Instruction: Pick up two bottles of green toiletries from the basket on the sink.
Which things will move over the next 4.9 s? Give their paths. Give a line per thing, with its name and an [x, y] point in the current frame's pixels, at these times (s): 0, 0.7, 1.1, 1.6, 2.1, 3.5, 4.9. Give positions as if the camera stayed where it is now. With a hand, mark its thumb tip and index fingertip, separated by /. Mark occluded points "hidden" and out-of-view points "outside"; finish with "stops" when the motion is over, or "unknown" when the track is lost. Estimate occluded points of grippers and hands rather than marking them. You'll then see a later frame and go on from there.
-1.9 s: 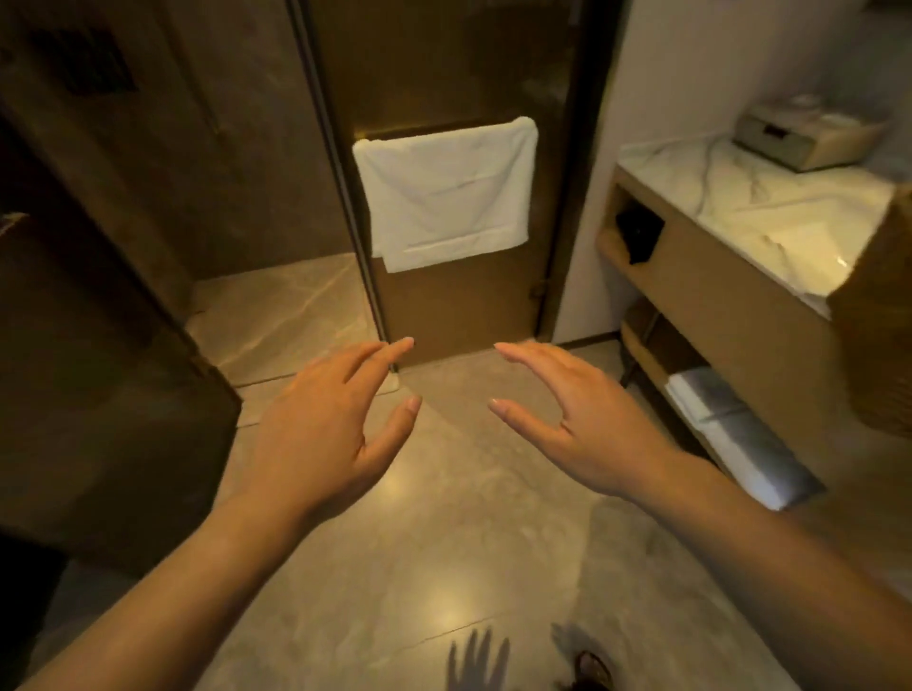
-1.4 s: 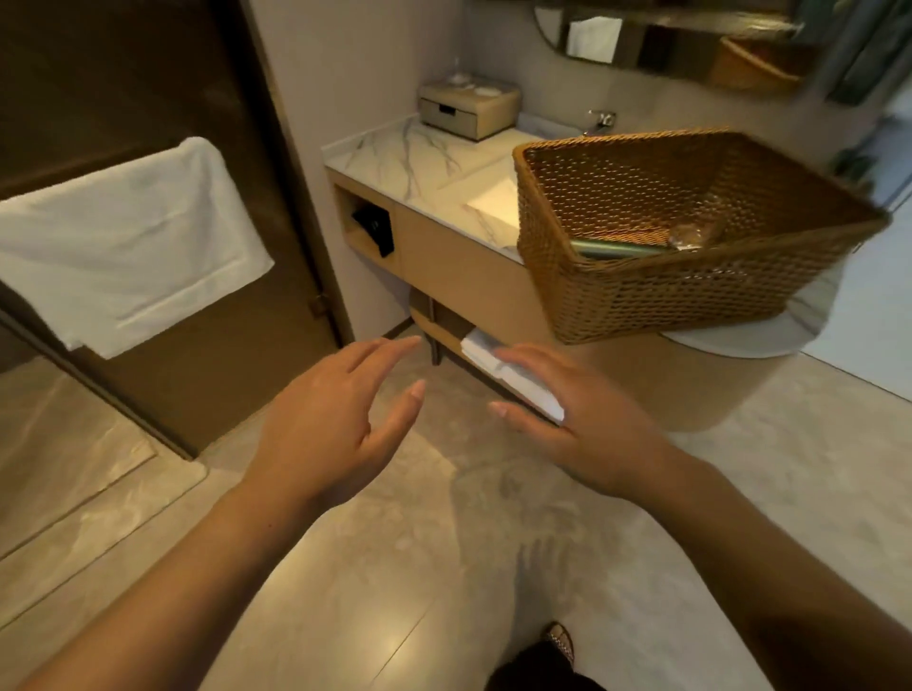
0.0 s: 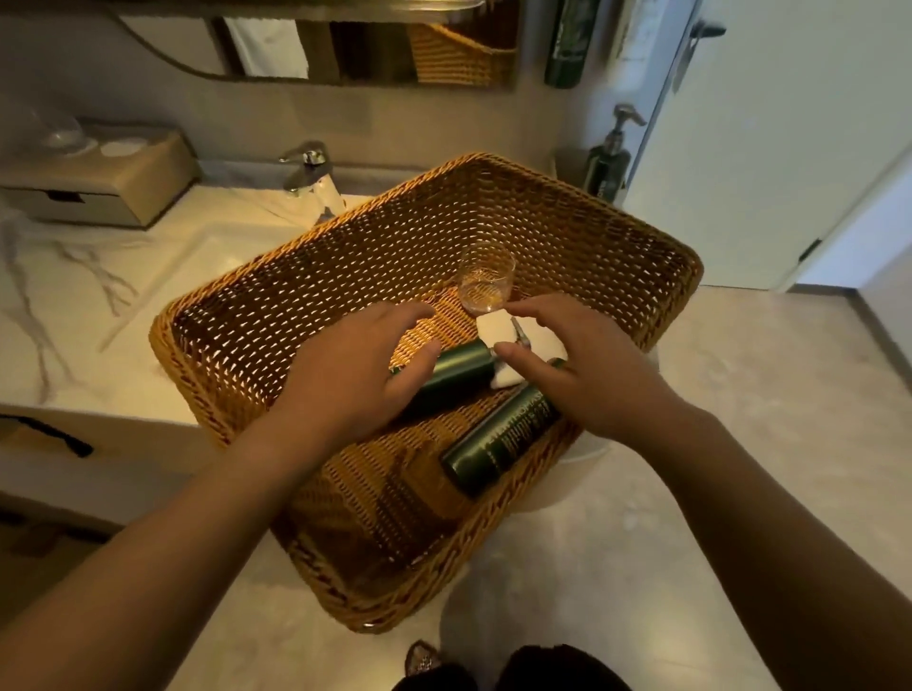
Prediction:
green shampoo pump bottle: [439, 379] [439, 379] [439, 379] [439, 379] [439, 379] [426, 369] [424, 318]
green body cleanser pump bottle: [509, 432] [509, 432] [509, 432] [509, 432] [509, 432] [500, 424] [484, 400]
left hand: [440, 338]/[436, 299] [442, 294]/[454, 266] [420, 313]/[450, 284] [435, 321]/[464, 293] [458, 351]/[487, 314] [448, 368]/[483, 313] [457, 317]/[491, 240]
right hand: [497, 343]/[498, 302] [487, 298]/[510, 270] [463, 314]/[503, 293] [459, 320]/[511, 302] [478, 343]/[524, 340] [481, 388]/[545, 363] [459, 352]/[551, 324]

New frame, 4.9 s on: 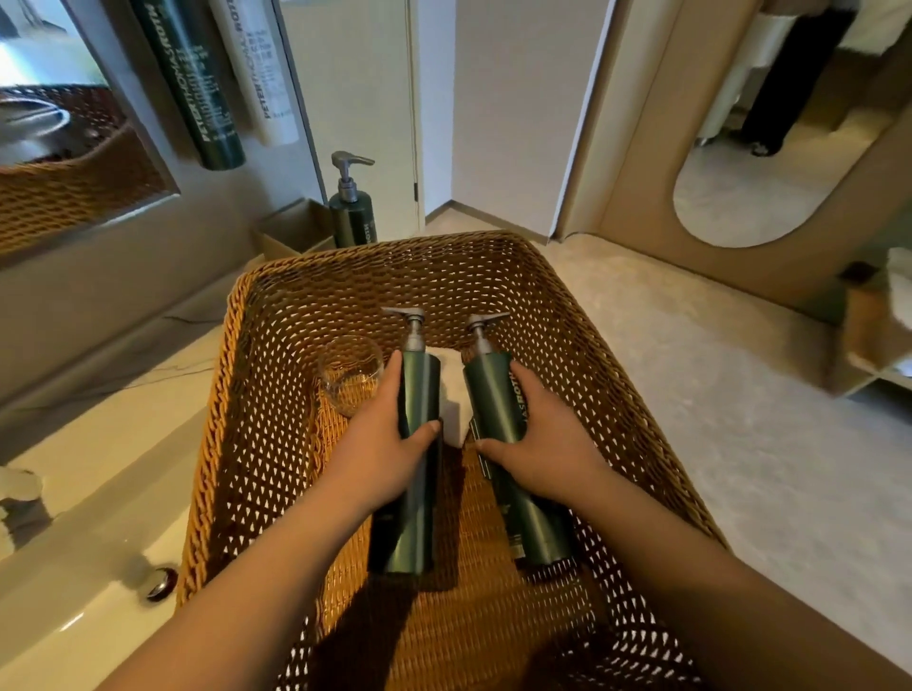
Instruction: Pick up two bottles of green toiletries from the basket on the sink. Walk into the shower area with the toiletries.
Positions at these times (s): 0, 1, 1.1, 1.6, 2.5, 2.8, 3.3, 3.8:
green shampoo pump bottle: [412, 453] [768, 595] outside hidden hidden hidden hidden hidden
green body cleanser pump bottle: [514, 453] [854, 565] outside hidden hidden hidden hidden hidden
left hand: [438, 420]/[402, 333] [770, 466]/[742, 269] outside unknown
right hand: [472, 442]/[506, 351] [835, 525]/outside outside unknown

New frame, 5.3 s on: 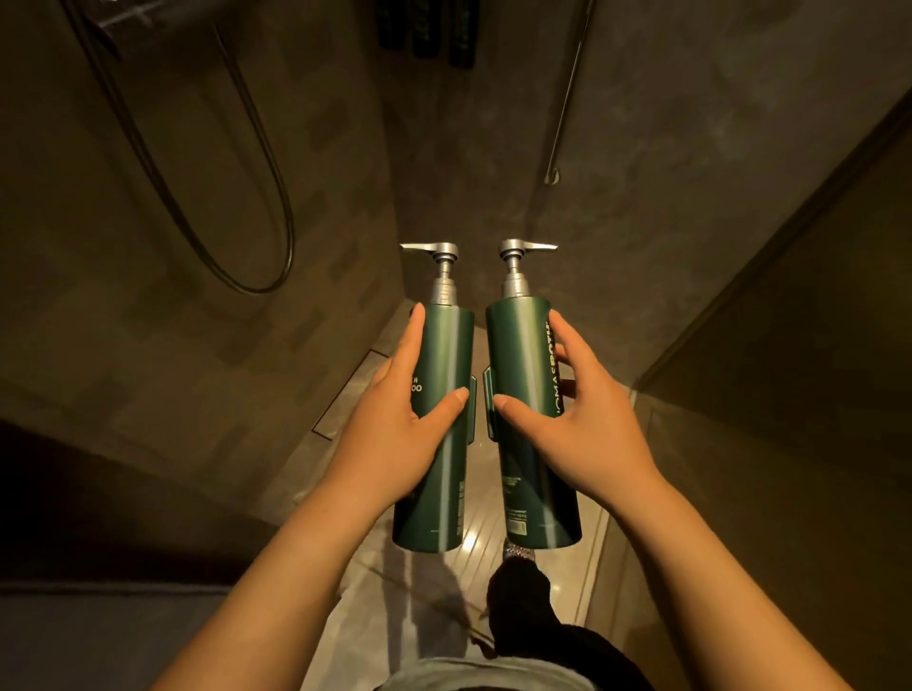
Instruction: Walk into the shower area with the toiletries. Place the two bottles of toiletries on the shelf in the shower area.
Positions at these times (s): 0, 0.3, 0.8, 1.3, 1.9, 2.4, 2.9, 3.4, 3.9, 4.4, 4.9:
green shampoo pump bottle: [437, 419] [516, 278] [413, 211] [318, 162] [302, 95] [253, 3] outside outside outside outside outside
green body cleanser pump bottle: [530, 416] [586, 276] [468, 187] [365, 129] [320, 61] outside outside outside outside outside outside
left hand: [469, 390]/[420, 292] [534, 254]/[489, 173] [424, 191]/[367, 130] [324, 142]/[249, 87] [292, 75]/[196, 16] outside outside outside unknown
right hand: [495, 400]/[545, 303] [555, 268]/[587, 188] [444, 187]/[453, 118] [342, 134]/[330, 60] [304, 71]/outside outside outside outside outside outside outside

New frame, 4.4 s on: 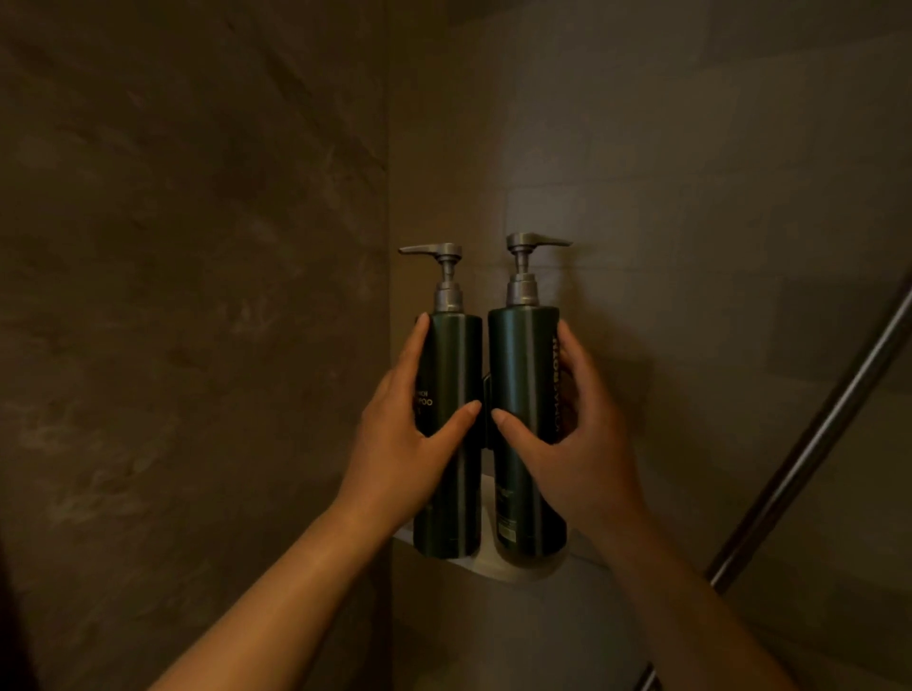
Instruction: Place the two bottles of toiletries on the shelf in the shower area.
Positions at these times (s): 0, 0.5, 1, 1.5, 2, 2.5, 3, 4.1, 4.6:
green shampoo pump bottle: [449, 426] [447, 421] [441, 427] [442, 426] [444, 421] [444, 422] [427, 413] [413, 405] [411, 408]
green body cleanser pump bottle: [527, 423] [520, 424] [520, 426] [519, 427] [519, 423] [515, 418] [495, 412] [483, 410] [483, 411]
left hand: [479, 409]/[426, 309] [480, 417]/[422, 320] [474, 433]/[409, 331] [456, 468]/[401, 368] [464, 479]/[408, 378] [465, 482]/[408, 394] [442, 471]/[395, 390] [426, 466]/[377, 384] [426, 472]/[380, 389]
right hand: [494, 413]/[557, 315] [487, 425]/[552, 333] [487, 434]/[559, 340] [499, 464]/[559, 370] [499, 466]/[554, 377] [496, 464]/[546, 381] [472, 461]/[527, 385] [461, 470]/[512, 388] [457, 472]/[507, 392]

